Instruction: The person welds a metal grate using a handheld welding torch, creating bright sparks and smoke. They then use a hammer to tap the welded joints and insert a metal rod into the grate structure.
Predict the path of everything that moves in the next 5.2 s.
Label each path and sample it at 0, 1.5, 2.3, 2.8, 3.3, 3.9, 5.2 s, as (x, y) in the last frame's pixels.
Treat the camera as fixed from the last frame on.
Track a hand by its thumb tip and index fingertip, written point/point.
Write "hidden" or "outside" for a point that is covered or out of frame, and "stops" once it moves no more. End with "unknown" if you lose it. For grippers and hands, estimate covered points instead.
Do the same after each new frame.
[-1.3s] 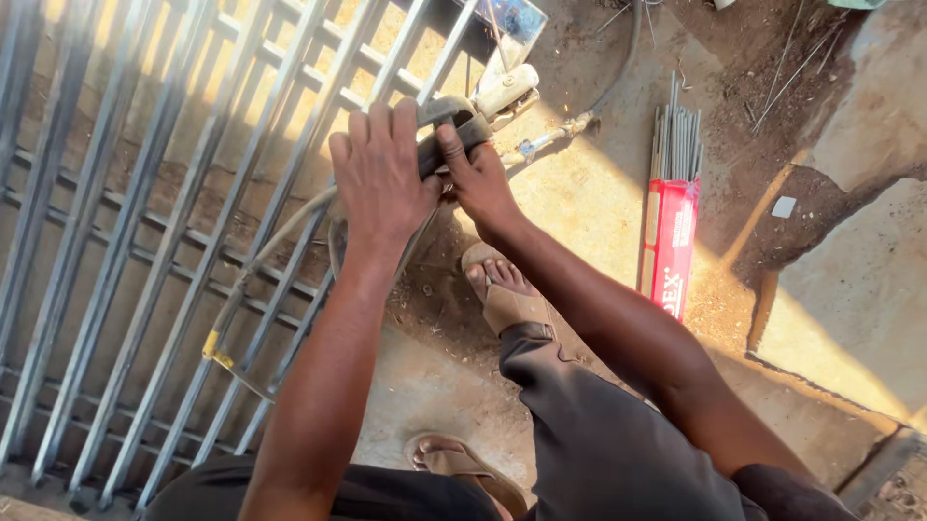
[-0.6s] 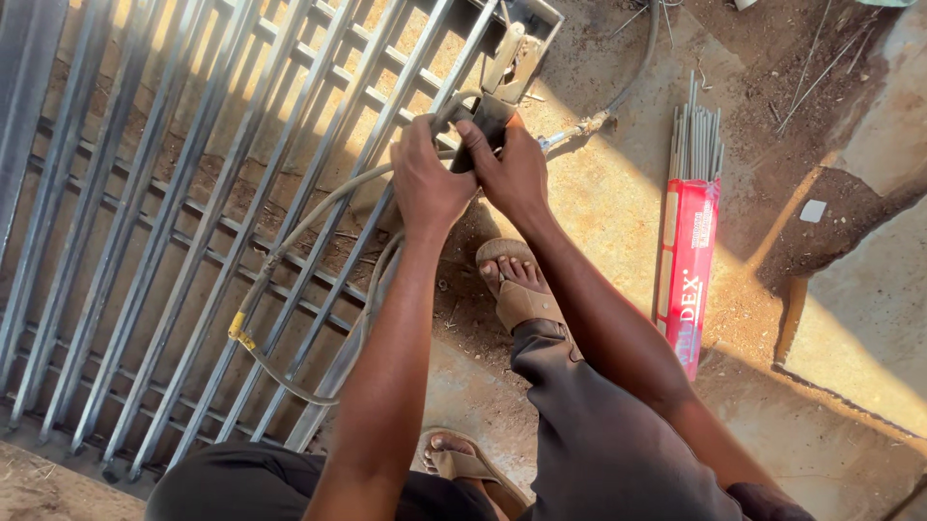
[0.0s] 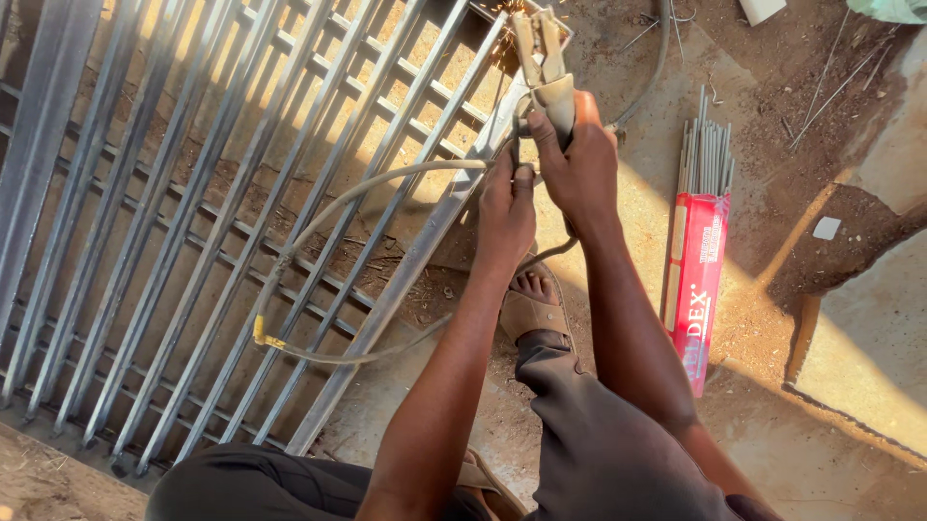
welding electrode holder with cable: (552, 101) (529, 121) (527, 123) (526, 123) (524, 122) (524, 121) (501, 77)
left hand: (523, 160)/(513, 135) (485, 134)/(474, 111) (481, 141)/(472, 119) (481, 142)/(472, 119) (480, 142)/(471, 122) (481, 143)/(472, 121) (459, 105)/(450, 81)
right hand: (532, 113)/(557, 106) (538, 128)/(500, 130) (535, 132)/(504, 132) (533, 132)/(505, 133) (533, 131)/(508, 131) (531, 130)/(503, 129) (512, 77)/(496, 80)

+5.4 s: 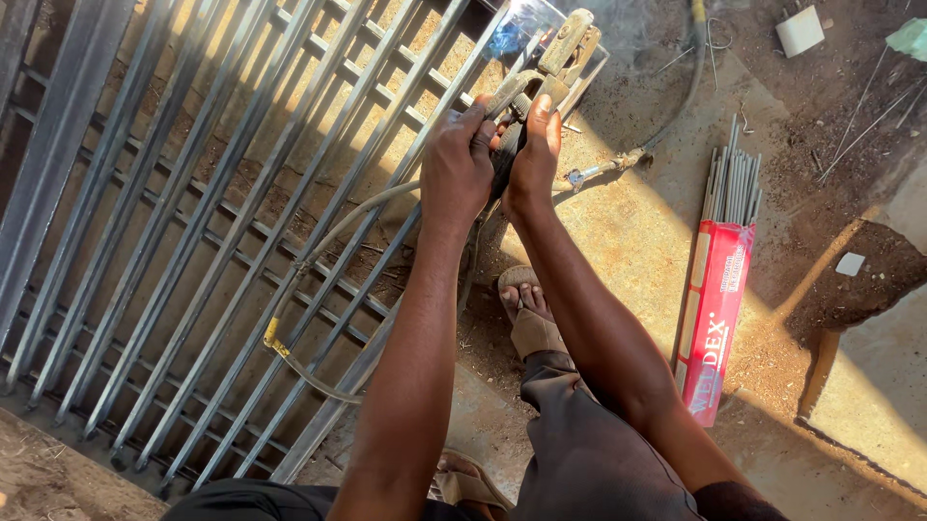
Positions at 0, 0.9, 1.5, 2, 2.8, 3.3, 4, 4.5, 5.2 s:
welding electrode holder with cable: (536, 97) (534, 96) (531, 97) (529, 98) (526, 96) (524, 95) (523, 93) (523, 93) (466, 72)
left hand: (489, 125)/(481, 101) (488, 126)/(479, 101) (487, 126)/(475, 105) (484, 124)/(473, 104) (483, 123)/(472, 104) (482, 123)/(470, 105) (481, 124)/(471, 107) (482, 120)/(470, 98) (429, 64)/(430, 39)
right hand: (546, 98)/(529, 95) (544, 101)/(538, 102) (539, 100)/(518, 101) (538, 100)/(517, 103) (537, 100)/(539, 109) (537, 101)/(542, 116) (533, 101)/(541, 114) (535, 99)/(540, 111) (454, 58)/(427, 78)

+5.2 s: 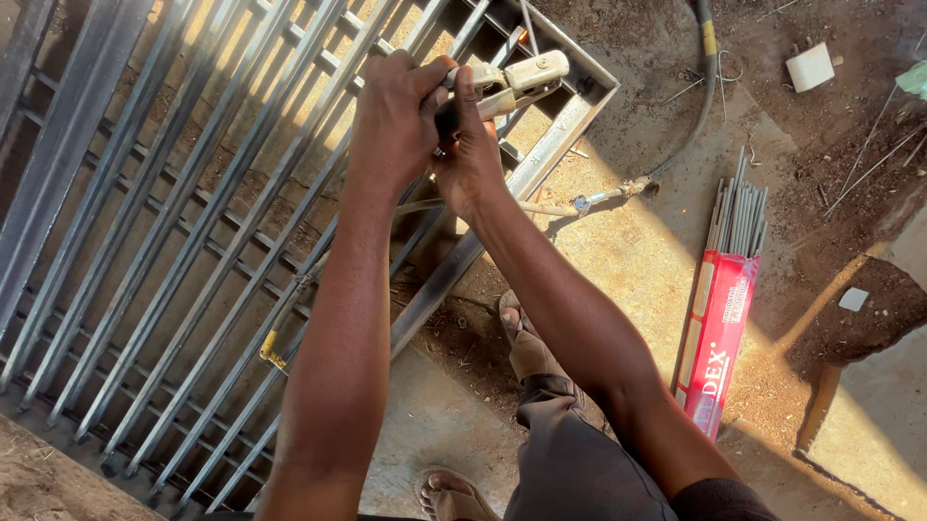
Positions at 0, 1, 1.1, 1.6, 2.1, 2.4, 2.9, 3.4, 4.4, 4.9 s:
welding electrode holder with cable: (478, 95) (458, 80) (459, 81) (458, 80) (457, 81) (455, 81) (456, 81) (454, 81) (455, 78) (464, 74)
short welding rod: (527, 26) (501, 25) (499, 25) (501, 26) (499, 27) (497, 28) (497, 27) (494, 28) (493, 25) (516, 12)
left hand: (441, 87)/(443, 62) (418, 68)/(420, 46) (418, 69)/(419, 44) (419, 74)/(419, 48) (416, 74)/(418, 49) (416, 74)/(416, 51) (416, 72)/(413, 51) (414, 74)/(413, 51) (413, 74)/(412, 53) (409, 67)/(412, 46)
right hand: (467, 82)/(437, 97) (441, 59)/(417, 81) (441, 57)/(412, 81) (441, 60)/(413, 81) (440, 62)/(411, 89) (437, 63)/(409, 93) (437, 59)/(409, 101) (438, 60)/(411, 110) (436, 59)/(408, 97) (432, 65)/(442, 80)

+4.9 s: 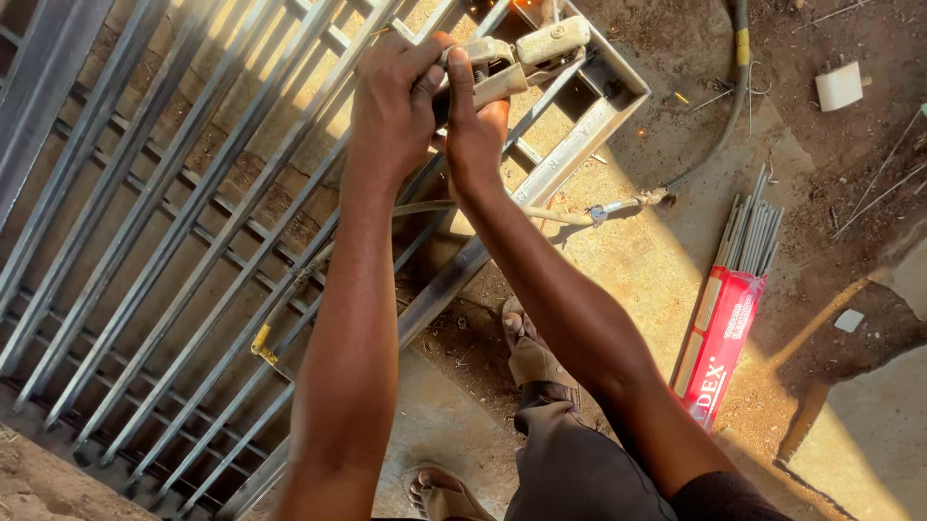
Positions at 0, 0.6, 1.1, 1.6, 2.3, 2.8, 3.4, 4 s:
welding electrode holder with cable: (492, 72) (463, 36) (456, 35) stops
left hand: (435, 61)/(439, 38) (403, 24)/(403, 13) (406, 18)/(403, 15) (409, 18)/(399, 23) (403, 24)/(397, 26) (400, 21)/(393, 22) stops
right hand: (460, 61)/(464, 75) (434, 6)/(409, 70) (432, 6)/(415, 58) (433, 4)/(409, 57) stops

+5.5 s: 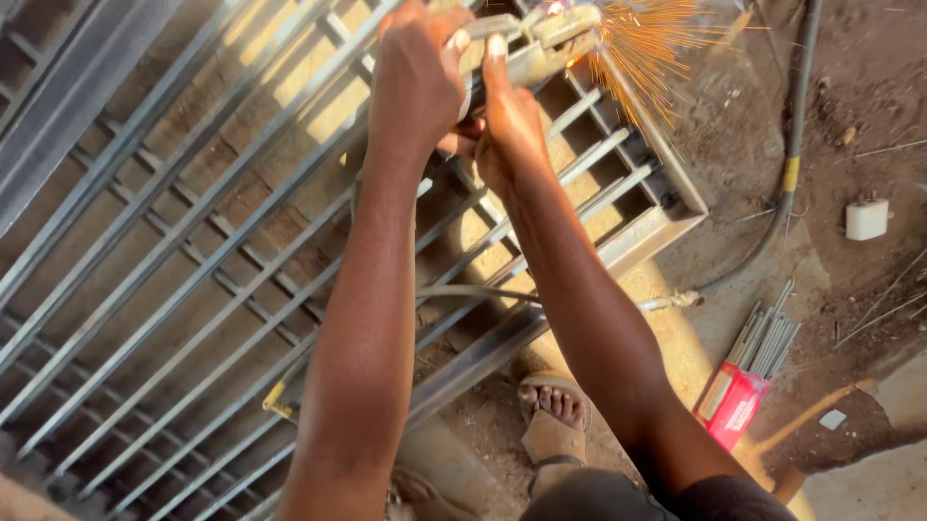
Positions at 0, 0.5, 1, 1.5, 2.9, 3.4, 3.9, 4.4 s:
welding electrode holder with cable: (507, 61) (501, 59) (503, 55) (496, 59) (494, 85) (807, 190) (873, 205) outside
left hand: (457, 27)/(442, 29) (456, 34)/(460, 12) (458, 30)/(463, 16) (451, 28)/(456, 15) (456, 56)/(453, 48) (564, 310)/(572, 264) (617, 353)/(620, 329) (764, 297)/(740, 285)
right hand: (502, 47)/(455, 87) (477, 72)/(454, 95) (475, 74)/(456, 96) (473, 72)/(448, 96) (485, 88)/(452, 107) (758, 212)/(822, 169) (838, 211)/(883, 195) outside

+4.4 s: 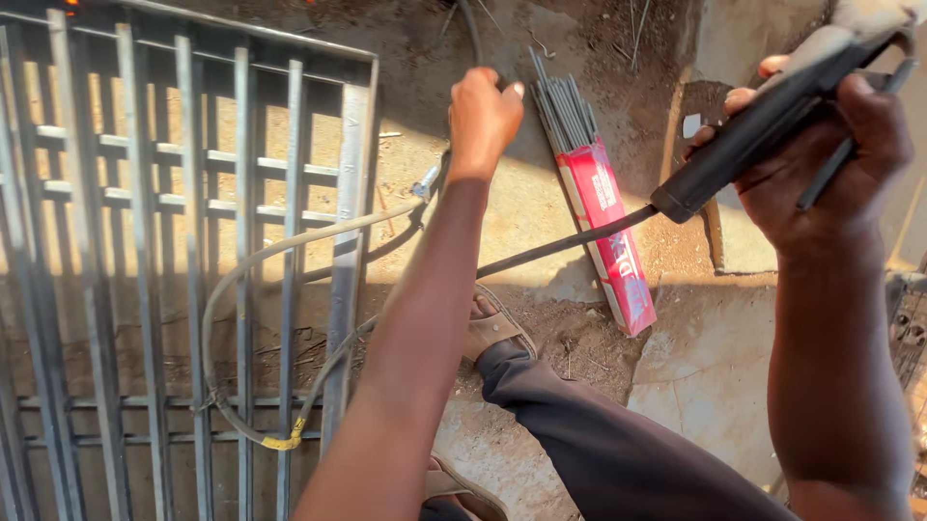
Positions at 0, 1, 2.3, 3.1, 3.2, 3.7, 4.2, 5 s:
welding electrode holder with cable: (797, 94) (701, 172) (613, 101) (517, 87) (507, 75) (307, 23) (180, 156) (56, 160)
long welding rod: hidden hidden (437, 111) (307, 116) (293, 101) outside outside outside
left hand: (518, 85)/(498, 93) outside (380, 170)/(401, 171) (306, 149)/(353, 123) (301, 120)/(339, 116) (272, 180)/(246, 128) (323, 268)/(241, 212) (238, 233)/(198, 180)
right hand: (855, 93)/(771, 87) (732, 142)/(710, 136) (626, 155)/(581, 96) (519, 148)/(535, 103) (501, 134)/(516, 69) (314, 141)/(320, 20) (242, 217)/(203, 144) (143, 198)/(93, 152)

